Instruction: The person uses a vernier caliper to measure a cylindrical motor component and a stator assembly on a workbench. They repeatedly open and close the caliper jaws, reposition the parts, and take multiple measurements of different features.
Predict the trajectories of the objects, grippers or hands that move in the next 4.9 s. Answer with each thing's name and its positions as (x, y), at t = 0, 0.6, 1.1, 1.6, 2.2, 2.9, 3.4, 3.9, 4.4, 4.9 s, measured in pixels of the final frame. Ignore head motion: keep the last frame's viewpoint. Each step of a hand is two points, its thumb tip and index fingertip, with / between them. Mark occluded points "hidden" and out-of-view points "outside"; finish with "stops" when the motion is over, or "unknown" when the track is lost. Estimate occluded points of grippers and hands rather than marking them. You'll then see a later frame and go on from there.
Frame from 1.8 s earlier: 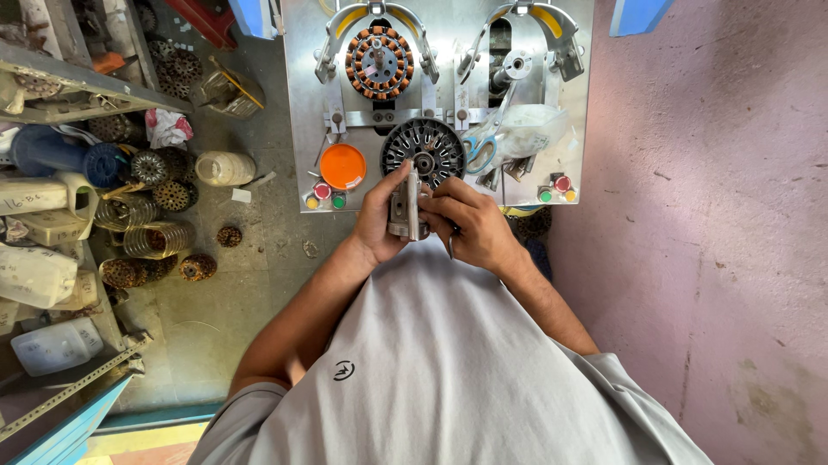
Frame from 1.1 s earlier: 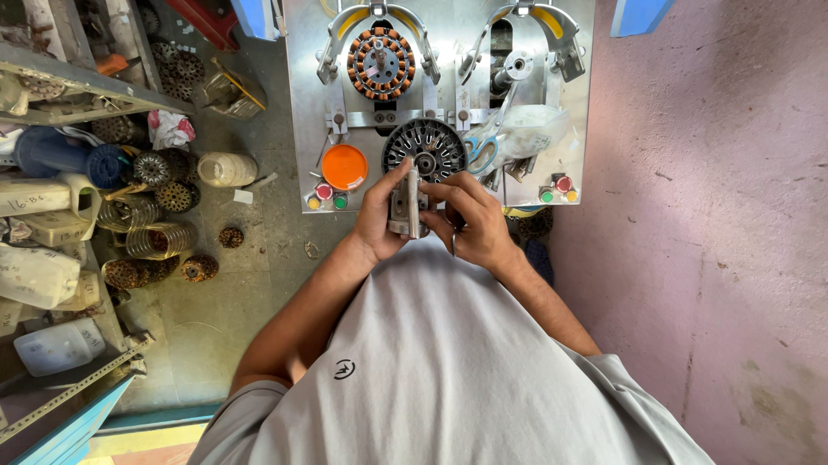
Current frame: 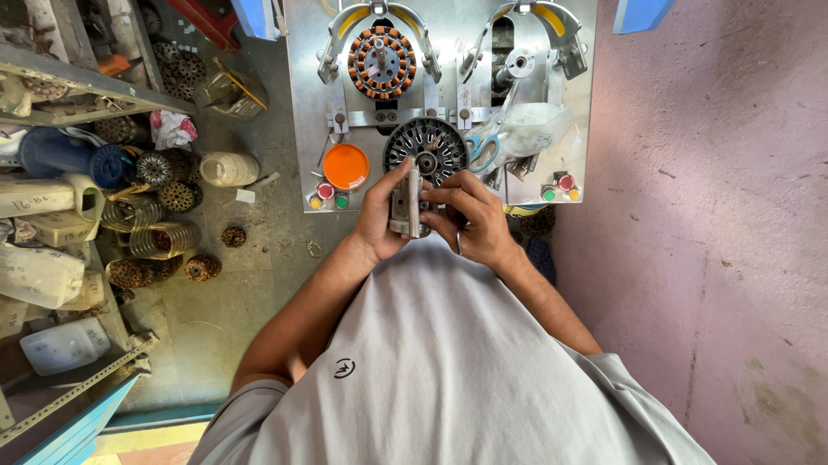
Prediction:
steel caliper-like tool body with round base: (402, 209) (402, 209) (401, 208) (399, 206) (403, 206) (406, 204) (413, 205) (427, 202) (423, 190) (426, 201)
steel jaw blade: (414, 201) (415, 203) (413, 200) (413, 200) (418, 201) (420, 199) (429, 203) (448, 203) (577, 156) (560, 156)
dark hex key: (459, 240) (458, 240) (455, 239) (455, 239) (451, 244) (455, 241) (470, 235) (497, 254) (617, 167) (589, 167)
left hand: (402, 159)/(424, 184) (402, 160)/(424, 187) (401, 157)/(423, 182) (402, 156)/(423, 183) (404, 158)/(425, 183) (405, 154)/(424, 181) (415, 158)/(434, 184) (432, 157)/(450, 186) (433, 198)/(438, 180) (437, 200)/(443, 189)
right hand: (423, 215)/(430, 194) (425, 214)/(427, 201) (424, 210)/(427, 191) (422, 211)/(423, 191) (429, 211)/(424, 194) (428, 211)/(424, 194) (442, 215)/(445, 202) (464, 214)/(470, 203) (597, 139)/(609, 137) (578, 148)/(571, 143)

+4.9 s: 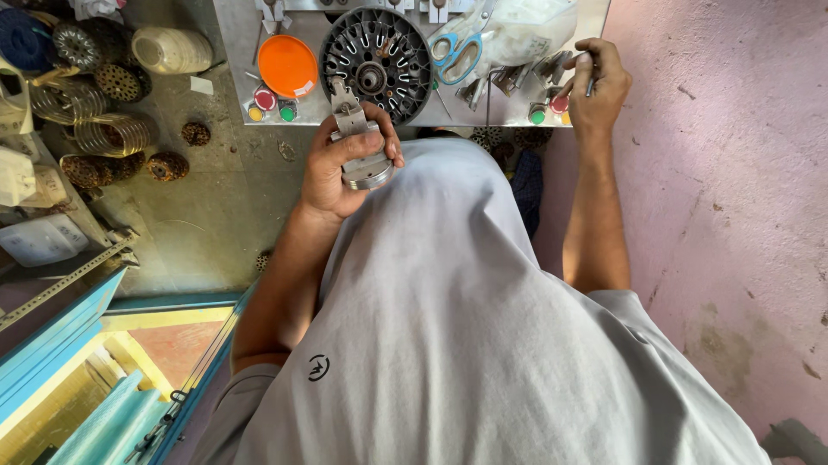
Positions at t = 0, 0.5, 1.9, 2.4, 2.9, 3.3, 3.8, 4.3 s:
steel caliper-like tool body with round base: (358, 139) (356, 143) (354, 141) (319, 142) (311, 149) (318, 154) (308, 171) (322, 182)
steel jaw blade: (510, 79) (508, 95) (348, 132) (324, 147) (333, 161) (333, 156) (313, 183) (323, 207)
dark hex key: (590, 85) hidden (430, 191) (397, 201) (423, 160) (444, 129) (468, 92) (473, 107)
dark slotted stator with shaft: (375, 67) (375, 67) (375, 67) (375, 67) (375, 67) (359, 73) (398, 76) (403, 90)
left hand: (372, 139)/(381, 123) (365, 148)/(382, 132) (337, 97)/(375, 117) (328, 145)/(351, 120) (323, 168)/(339, 149) (325, 167)/(335, 153) (310, 187)/(328, 177) (333, 206)/(343, 201)
right hand: (581, 58)/(573, 50) (517, 63)/(511, 87) (381, 160)/(383, 188) (345, 183)/(368, 200) (392, 90)/(385, 136) (344, 58)/(394, 100) (427, 112)/(412, 95) (434, 126)/(423, 105)

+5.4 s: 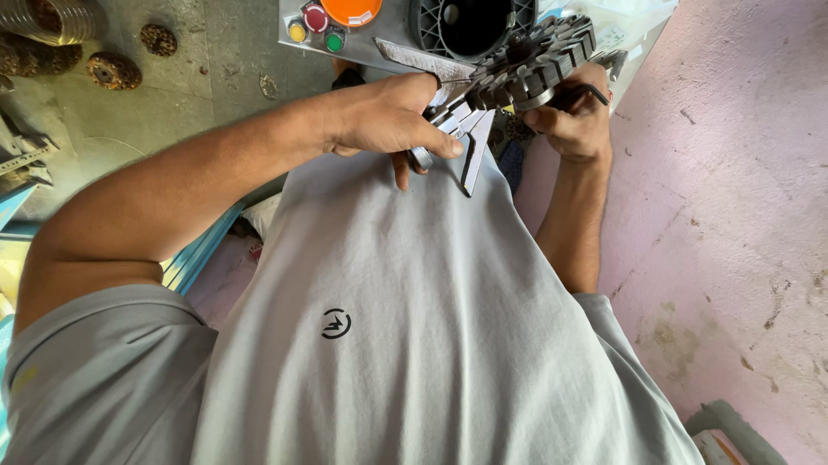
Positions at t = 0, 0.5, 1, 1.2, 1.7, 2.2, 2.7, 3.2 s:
steel caliper-like tool body with round base: (446, 125) (442, 130) (442, 129) (442, 124) (383, 104) (366, 92) (415, 197) (400, 330)
steel jaw blade: (476, 152) (474, 155) (472, 154) (474, 152) (427, 128) (378, 135) (395, 192) (394, 327)
dark hex key: (590, 92) (591, 95) (590, 94) (585, 95) (577, 63) (538, 44) (459, 264) hidden
dark slotted stator with shaft: (533, 62) (533, 67) (529, 65) (527, 65) (517, 12) (492, 5) (498, 239) (498, 239)
left hand: (459, 147)/(447, 149) (457, 151)/(443, 152) (456, 149)/(443, 147) (457, 148)/(446, 144) (379, 119)/(399, 115) (360, 33)/(400, 106) (449, 154)/(416, 204) (433, 319)/(389, 332)
right hand: (531, 114)/(532, 103) (534, 126)/(540, 110) (530, 121)/(544, 109) (526, 118)/(535, 96) (537, 44)/(526, 59) (519, 7)/(503, 42) (462, 250)/(470, 248) (356, 375)/(344, 381)

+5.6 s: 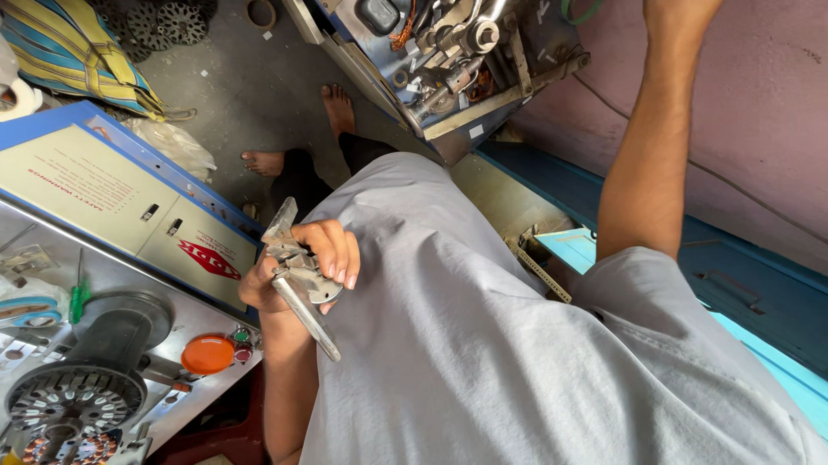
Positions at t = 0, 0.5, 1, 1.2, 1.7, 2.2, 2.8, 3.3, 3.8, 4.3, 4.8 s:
steel caliper-like tool body with round base: (303, 267) (311, 266) (319, 267) (301, 269) (156, 360) outside outside outside (86, 427) (77, 442) outside
steel jaw blade: (305, 316) (316, 311) (325, 311) (308, 310) (152, 395) outside outside outside (81, 437) outside outside
dark hex key: hidden hidden hidden hidden hidden outside outside outside (39, 460) outside outside
left hand: (262, 262)/(323, 278) (270, 259)/(332, 275) (278, 262)/(338, 276) (252, 259)/(324, 271) (62, 357)/(181, 344) outside outside outside (59, 428)/(59, 414) (55, 450)/(45, 443) outside

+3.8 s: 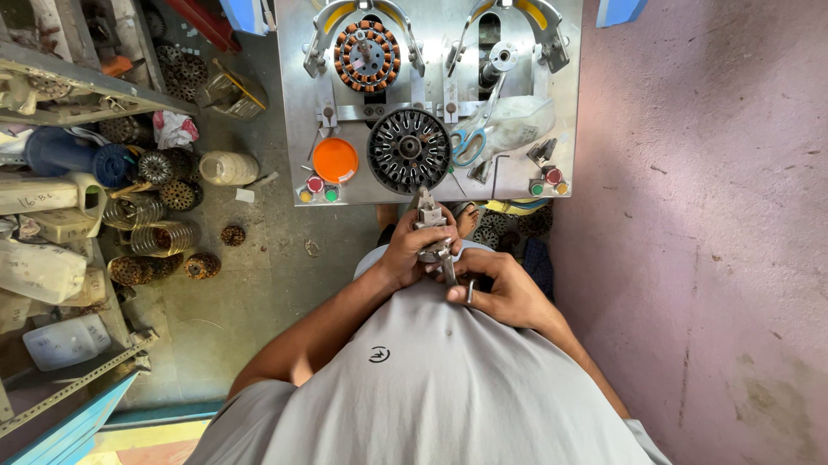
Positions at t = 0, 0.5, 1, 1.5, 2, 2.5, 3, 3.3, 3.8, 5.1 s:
steel caliper-like tool body with round base: (431, 222) (428, 212) (426, 196) (427, 202) (422, 205) (428, 209) (426, 204) (427, 196) (390, 170) (406, 173)
steel jaw blade: (444, 262) (453, 224) (472, 206) (443, 207) (429, 188) (442, 202) (443, 194) (444, 184) (399, 152) (414, 154)
dark hex key: (470, 292) (486, 255) (504, 228) (471, 224) (520, 216) hidden hidden hidden hidden hidden
left hand: (448, 227)/(451, 225) (438, 207)/(442, 195) (424, 168)/(448, 180) (423, 192)/(452, 188) (395, 162)/(449, 187) (408, 176)/(451, 188) (414, 165)/(445, 180) (417, 156)/(445, 173) (372, 121)/(417, 156) (383, 120)/(436, 143)
right hand: (446, 293)/(444, 279) (461, 252)/(456, 257) (485, 221)/(470, 233) (452, 213)/(439, 232) (488, 208)/(482, 190) (454, 224)/(455, 204) (463, 211)/(450, 193) (459, 203)/(450, 184) (424, 171)/(408, 152) (426, 172)/(437, 155)

